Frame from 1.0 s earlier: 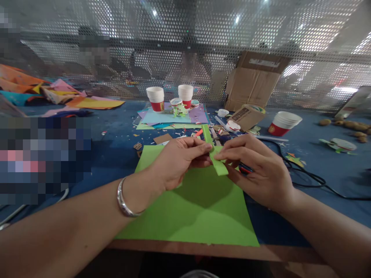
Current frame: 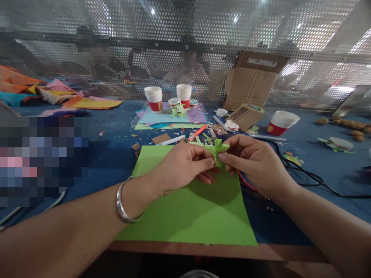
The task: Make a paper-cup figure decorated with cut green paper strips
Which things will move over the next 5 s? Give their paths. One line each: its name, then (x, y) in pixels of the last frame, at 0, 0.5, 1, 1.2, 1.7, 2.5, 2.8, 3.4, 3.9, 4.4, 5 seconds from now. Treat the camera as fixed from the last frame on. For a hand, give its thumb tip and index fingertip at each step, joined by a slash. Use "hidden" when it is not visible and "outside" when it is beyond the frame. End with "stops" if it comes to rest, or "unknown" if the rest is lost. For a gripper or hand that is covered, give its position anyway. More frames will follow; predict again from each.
green paper strip: (218, 151) (215, 150) (216, 153) (216, 152) (210, 150) (211, 152) (213, 155) (215, 159) (217, 160) (219, 160) (218, 163)
left hand: (220, 165)/(220, 169) (220, 168)/(216, 173) (214, 168)/(210, 177) (220, 164)/(214, 165) (222, 153)/(212, 151) (217, 157)/(210, 156) (215, 157)/(208, 157) (224, 167)/(213, 160) (227, 182)/(214, 176) (230, 177)/(211, 180) (226, 173)/(213, 180)
right hand: (215, 160)/(221, 151) (216, 157)/(222, 149) (221, 149)/(226, 148) (220, 150)/(226, 149) (217, 154)/(220, 150) (217, 155)/(219, 149) (217, 156)/(216, 150) (218, 155)/(218, 151) stops

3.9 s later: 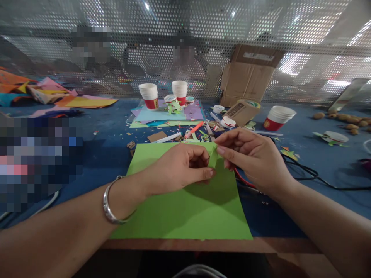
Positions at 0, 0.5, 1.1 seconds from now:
left hand: (221, 179)/(209, 173) (225, 173)/(206, 176) (221, 169)/(208, 176)

